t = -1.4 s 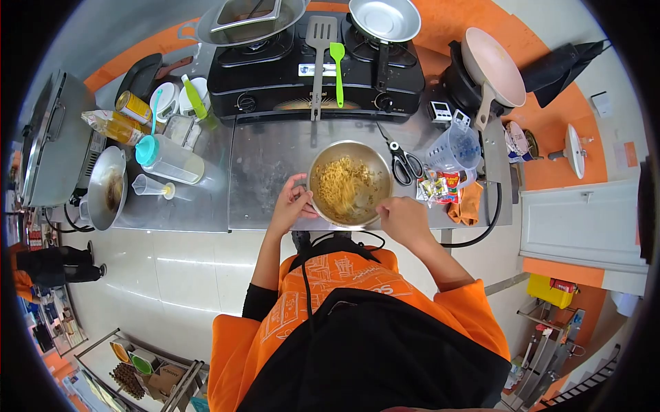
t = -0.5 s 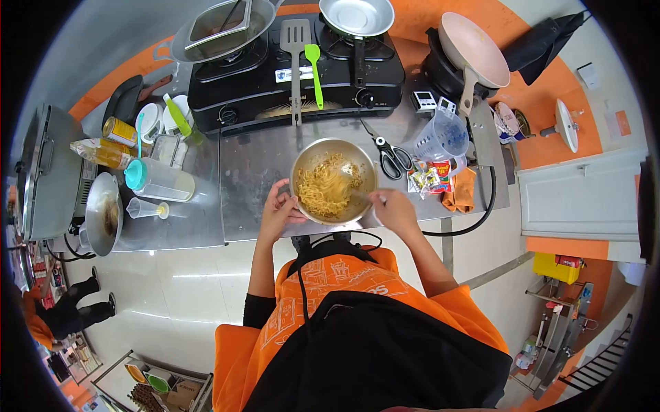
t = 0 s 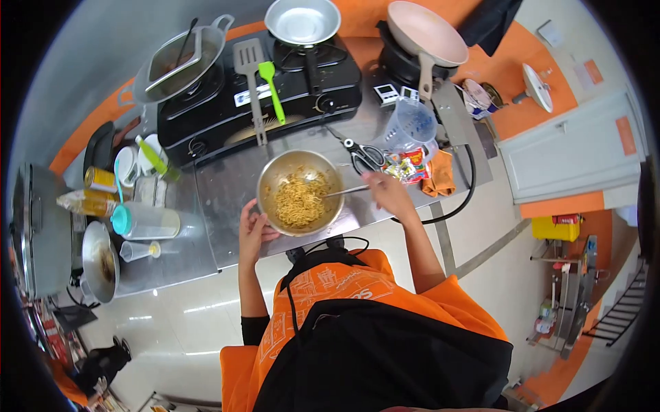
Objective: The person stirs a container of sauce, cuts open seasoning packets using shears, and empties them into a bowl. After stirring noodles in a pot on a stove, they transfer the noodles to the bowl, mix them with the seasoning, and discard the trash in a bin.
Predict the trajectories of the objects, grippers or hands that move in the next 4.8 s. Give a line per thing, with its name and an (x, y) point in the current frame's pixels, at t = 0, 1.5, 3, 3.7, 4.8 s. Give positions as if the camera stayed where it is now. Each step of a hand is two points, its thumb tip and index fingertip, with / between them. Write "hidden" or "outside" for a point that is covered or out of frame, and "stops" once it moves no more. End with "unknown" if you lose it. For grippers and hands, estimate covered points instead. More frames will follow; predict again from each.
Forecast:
colorful empty noodle wrappers: (407, 167) (480, 301) (569, 274) (570, 252) (573, 233)
left hand: (265, 214)/(257, 200) (437, 186)/(433, 183) (567, 208)/(566, 202) (602, 202)/(602, 197) (604, 209)/(603, 208)
right hand: (371, 180)/(374, 182) (486, 311)/(483, 308) (570, 277)/(569, 276) (572, 256)/(572, 256) (575, 236)/(573, 240)

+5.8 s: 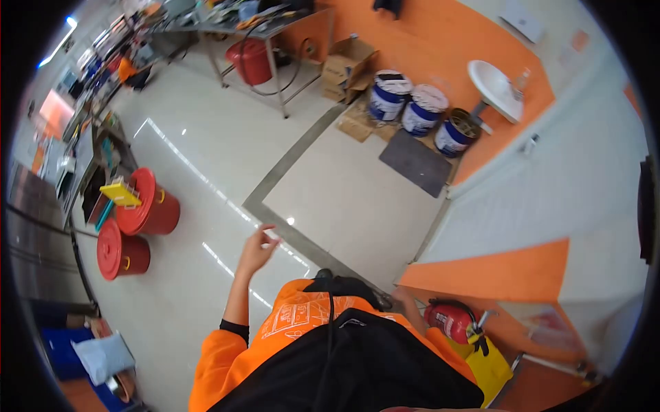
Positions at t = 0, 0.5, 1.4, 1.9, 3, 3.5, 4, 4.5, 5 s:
left hand: (280, 241)/(275, 228) (198, 261)/(200, 265) (171, 135)/(172, 140) (193, 37)/(196, 38) (212, 16)/(213, 17) (211, 16)/(213, 17) (205, 21)/(206, 22) (205, 19)/(207, 21) (215, 11)/(216, 14)
right hand: (389, 295)/(389, 300) (380, 207)/(383, 212) (221, 32)/(222, 33) (221, 11)/(226, 10) (217, 13)/(217, 15) (221, 7)/(223, 7) outside outside outside

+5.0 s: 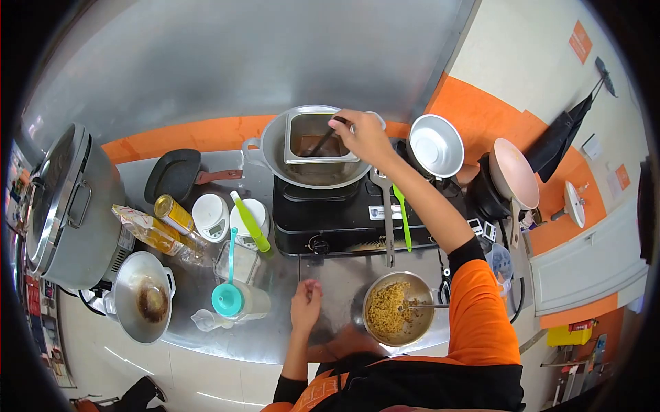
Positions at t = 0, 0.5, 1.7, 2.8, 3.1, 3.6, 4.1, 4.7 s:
steel mixing bowl of noodles: (398, 309) (398, 309) (398, 309) (440, 299) stops
orange cloth: hidden hidden (504, 298) (496, 346) (423, 362) (358, 317) (360, 309) (348, 279)
black ladle: (326, 137) (338, 140) (348, 150) stops
left hand: (318, 285)/(315, 284) (323, 247)/(324, 261) (329, 256)/(312, 252) (406, 305)/(389, 299) (376, 368)/(375, 344) (347, 351)/(337, 325) (324, 335)/(326, 322) (316, 295)/(319, 286)
right hand: (335, 123)/(338, 121) (346, 129)/(350, 129) (487, 305)/(492, 311) (522, 353)/(520, 345) (454, 358)/(449, 350) (366, 339)/(370, 308) (400, 305)/(394, 300) (361, 161)/(366, 162)

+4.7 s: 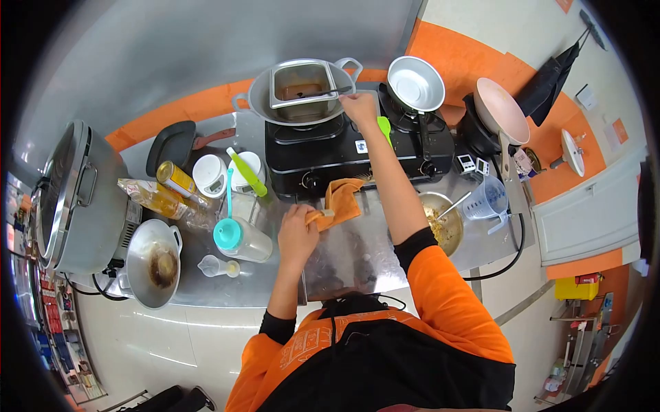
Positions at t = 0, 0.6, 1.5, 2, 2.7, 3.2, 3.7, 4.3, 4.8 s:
orange cloth: (338, 203) (340, 206) (339, 214) (339, 214) (339, 214) (339, 214) (339, 214) (347, 217) (337, 220)
rectangular steel sauce container: (303, 84) (302, 84) (303, 82) (304, 83) (311, 77) (362, 124) (382, 254) stops
black ladle: (326, 93) (326, 93) (326, 93) (326, 93) (326, 93) (389, 130) (395, 259) (382, 255) (384, 256)
left hand: (310, 220)/(312, 212) (310, 234)/(312, 225) (273, 101)/(265, 102) (271, 100)/(263, 103) (276, 91)/(270, 99) (317, 146)/(312, 151) (350, 280)/(341, 274) (322, 243)/(313, 233) (338, 230)/(333, 232)
right hand: (340, 97)/(346, 100) (334, 92)/(347, 94) (333, 93)/(347, 93) (333, 90)/(343, 89) (341, 81)/(350, 83) (409, 138)/(413, 144) (412, 267)/(418, 266) (400, 270)/(402, 265) (401, 273)/(406, 264)

